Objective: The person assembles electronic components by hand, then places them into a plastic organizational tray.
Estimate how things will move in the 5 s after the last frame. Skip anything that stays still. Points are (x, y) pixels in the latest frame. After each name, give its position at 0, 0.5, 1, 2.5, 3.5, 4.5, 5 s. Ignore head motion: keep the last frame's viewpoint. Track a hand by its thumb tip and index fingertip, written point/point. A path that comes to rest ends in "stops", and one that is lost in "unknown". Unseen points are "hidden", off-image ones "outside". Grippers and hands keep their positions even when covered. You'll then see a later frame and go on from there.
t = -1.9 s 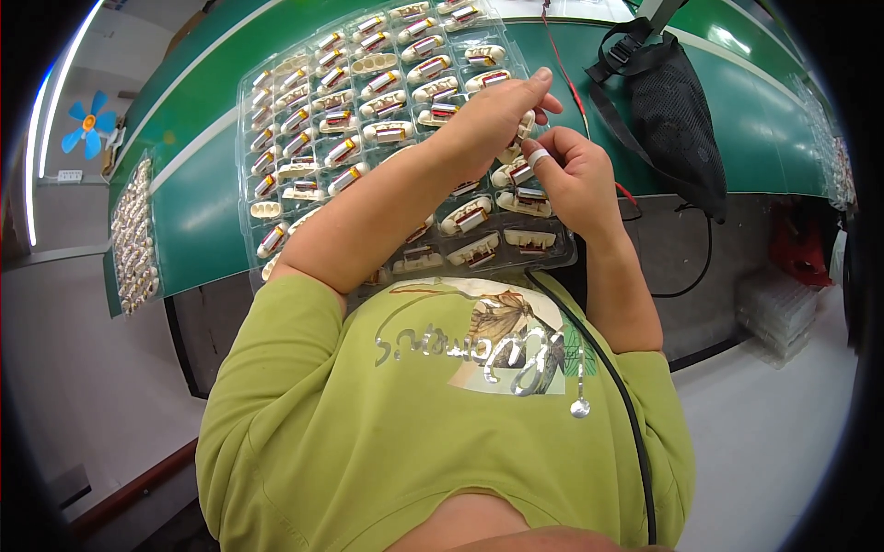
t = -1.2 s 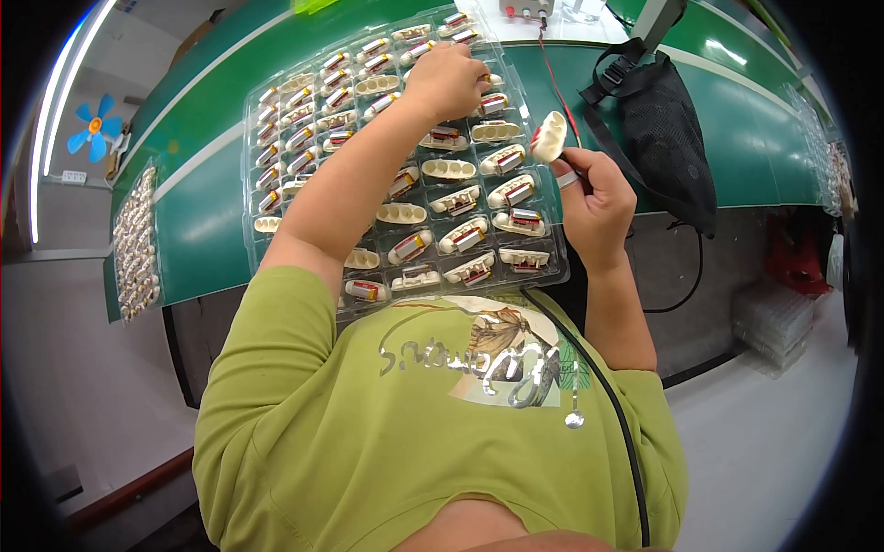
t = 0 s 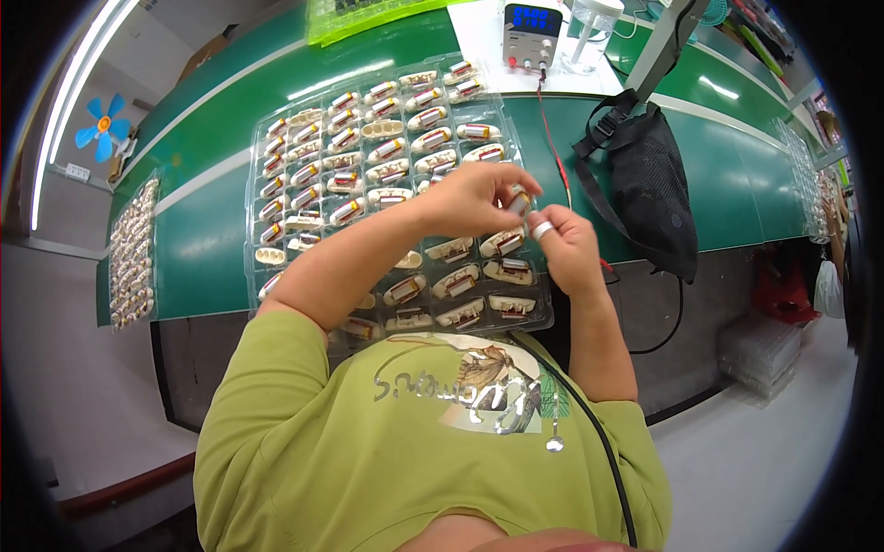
white component with battery: (518, 201) (477, 103) (474, 110) stops
white component with battery: (466, 91) (466, 91) (468, 74) (543, 179) (522, 184) (523, 186) (473, 84)
left hand: (516, 217)/(528, 189) (470, 109)/(463, 97) (471, 84)/(458, 71) (521, 148)/(524, 148) (523, 207)/(533, 177) (518, 196)/(533, 170) (467, 91)/(466, 81)
right hand: (539, 216)/(538, 234) (562, 202)/(557, 220) (559, 206)/(554, 224) (542, 200)/(546, 203) (528, 196)/(528, 208) (534, 196)/(535, 213) (552, 186)/(549, 211)

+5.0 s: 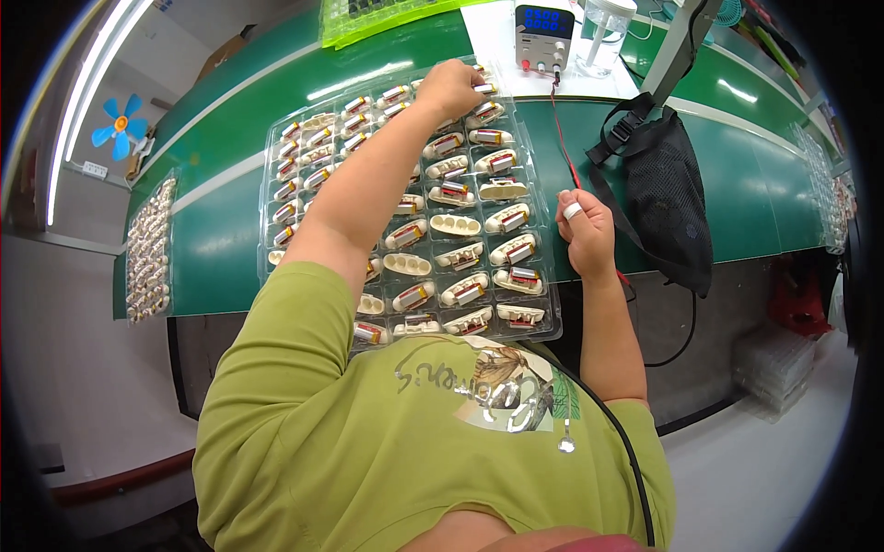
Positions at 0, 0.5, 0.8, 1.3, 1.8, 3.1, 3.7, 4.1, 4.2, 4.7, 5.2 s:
white component with battery: (479, 70) (469, 56) (540, 179) (541, 194) (543, 192) (544, 189) (485, 95) (474, 73) stops
white component with battery: (431, 83) (431, 83) (431, 83) (431, 83) (431, 83) (431, 83) (431, 83) (454, 91) (460, 94) (493, 109) (536, 185)
left hand: (479, 95)/(479, 84) (474, 72)/(461, 69) (536, 164)/(530, 162) (541, 183)/(544, 176) (547, 199)/(545, 180) (538, 210)/(552, 181) (496, 112)/(493, 94) (469, 68)/(466, 61) (448, 67)/(448, 62) (494, 109)/(492, 90) (535, 175)/(544, 163)

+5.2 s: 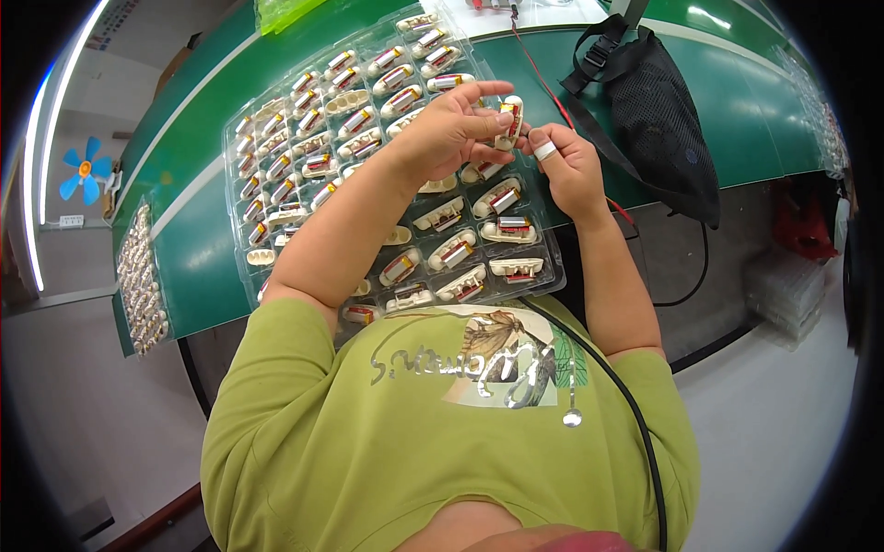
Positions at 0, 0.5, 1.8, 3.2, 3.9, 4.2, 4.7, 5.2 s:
white component with battery: (508, 123) (511, 128) (518, 127) (382, 41) stops
white component with battery: (385, 58) (385, 58) (432, 79) hidden (512, 122) (507, 114) (509, 150) (507, 158)
left hand: (506, 114)/(515, 100) (509, 120)/(521, 112) (422, 67)/(436, 54) (391, 46)/(388, 32) (518, 110)/(521, 95) (513, 86)/(507, 104) (531, 100)/(528, 130) (535, 105)/(527, 135)
right hand: (533, 133)/(527, 151) (528, 137)/(526, 151) (537, 133)/(533, 152) (537, 134)/(538, 157) (538, 136)/(533, 155) (546, 141)/(537, 163) (528, 147)/(526, 162) (522, 155)/(526, 169)

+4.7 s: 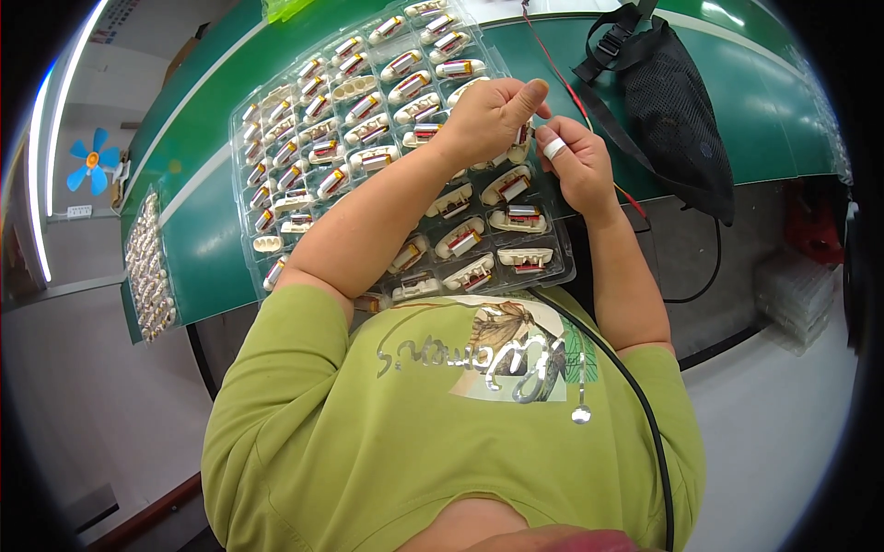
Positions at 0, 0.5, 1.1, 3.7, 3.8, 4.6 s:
red and black test lead: (577, 102) (572, 97) (571, 93) (521, 36) (520, 36) (515, 20)
white component with battery: (521, 137) (518, 145) (540, 99) (387, 43) stops
white component with battery: (402, 65) (402, 65) (408, 61) (423, 76) (424, 75) (442, 45)
left hand: (543, 86)/(540, 117) (548, 91)/(539, 122) (400, 71)/(401, 60) (399, 22)/(451, 39) (400, 23)/(452, 40) (401, 24)/(423, 34)
right hand: (540, 134)/(538, 150) (534, 142)/(538, 157) (539, 127)/(543, 124) (443, 64)/(451, 77) (444, 66)/(452, 78) (467, 48)/(464, 62)

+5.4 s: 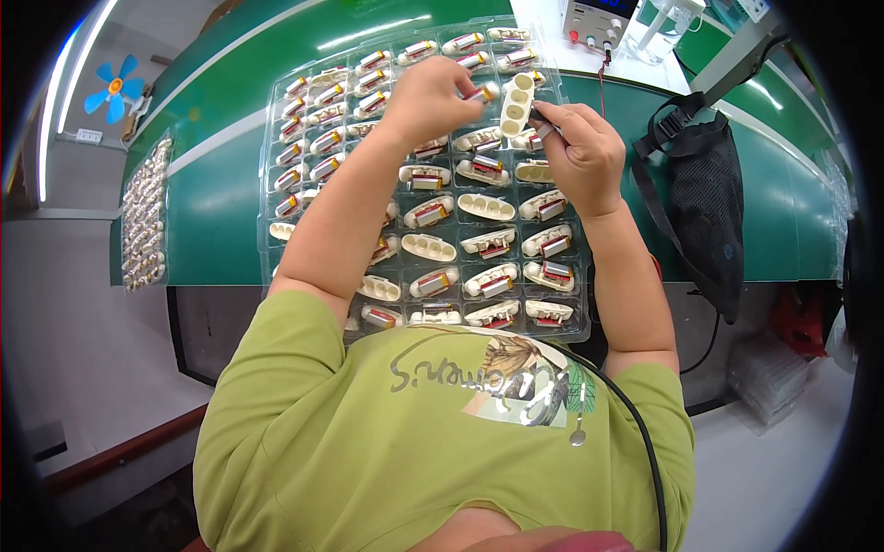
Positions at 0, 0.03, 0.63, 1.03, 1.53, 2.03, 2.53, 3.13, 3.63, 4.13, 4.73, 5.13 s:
red and black test lead: (602, 97) (602, 97) (604, 103) (607, 139) (605, 103) (615, 159) (617, 161) (607, 109) (605, 97) (606, 106) (622, 164) (608, 113)
white component with battery: (517, 105) (516, 105) (522, 99) (517, 117) (473, 78) stops
white component with battery: (481, 94) (480, 83) (485, 99) (497, 113) (503, 118) (508, 124) (526, 125) (524, 105) (518, 108) (516, 110) (510, 125) (479, 107)
white component with battery: (477, 139) (477, 139) (477, 139) (477, 139) (477, 139) hidden hidden (484, 126) (461, 109) (489, 114) (488, 124) (489, 128)
left hand: (473, 102)/(464, 94) (472, 96)/(462, 90) (509, 118)/(520, 84) (513, 126)/(528, 97) (477, 84)/(472, 66) (515, 64)/(544, 98) (528, 63)/(552, 98) (481, 144)/(469, 130) (471, 78)/(475, 75) (520, 140)/(530, 87) (506, 141)/(522, 113) (473, 115)/(479, 91)
right hand: (543, 121)/(540, 108) (542, 121)/(539, 108) (540, 116)/(540, 120) (531, 127)/(527, 137) (545, 111)/(540, 134) (524, 130)/(525, 142) (527, 130)/(524, 142) (544, 123)/(540, 112) (547, 130)/(549, 128) (534, 128)/(536, 122) (522, 138)/(525, 148) (542, 114)/(538, 137)

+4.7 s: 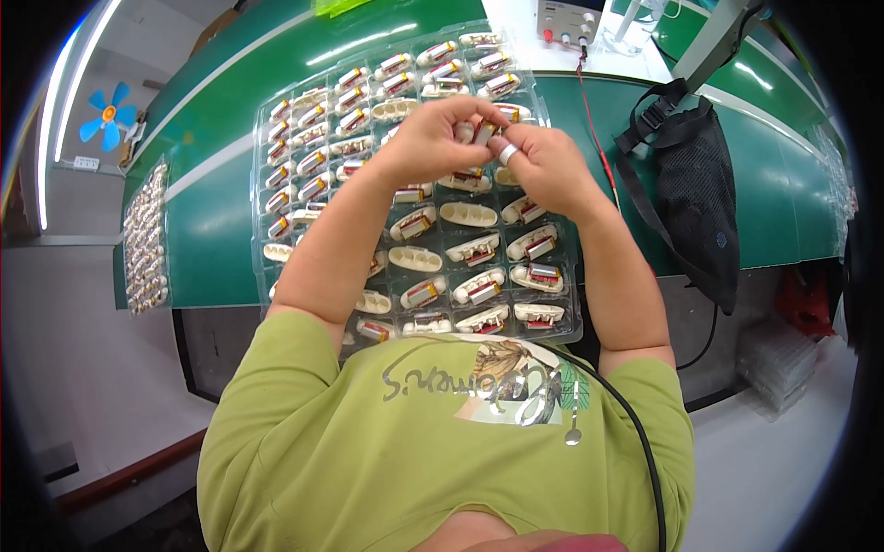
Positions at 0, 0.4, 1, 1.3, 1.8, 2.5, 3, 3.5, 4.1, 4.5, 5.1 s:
red and black test lead: (604, 160) (585, 109) (604, 160) (605, 161) (605, 160) (590, 82) (599, 137) (616, 181) (613, 174) (615, 188) (617, 185)
white component with battery: (485, 131) (456, 115) hidden hidden hidden (455, 117) stops
white component with battery: (464, 132) (465, 136) (466, 141) (482, 141) (486, 142) (525, 89) (554, 165) (512, 206) (471, 143) (454, 156) (454, 156)
white component with battery: (466, 179) (466, 179) (466, 179) (466, 179) (469, 181) (474, 182) (446, 190) (485, 221) (492, 226) (496, 229) (517, 232)
left hand: (484, 147)/(499, 118) (452, 123)/(457, 99) (472, 74)/(501, 104) (474, 75)/(517, 107) (480, 78)/(518, 109) (478, 182)/(474, 163) (463, 164)/(469, 141) (517, 230)/(533, 188) (468, 147)/(468, 124) (522, 132)/(547, 168) (548, 154)/(559, 181)
right hand: (500, 142)/(505, 153) (517, 117)/(516, 141) (505, 135)/(502, 149) (499, 140)/(507, 156) (503, 147)/(510, 160) (537, 110)/(534, 119) (563, 195)/(570, 192) (530, 214)/(526, 223) (562, 204)/(557, 228) (524, 226)/(527, 230) (526, 222)/(529, 229)

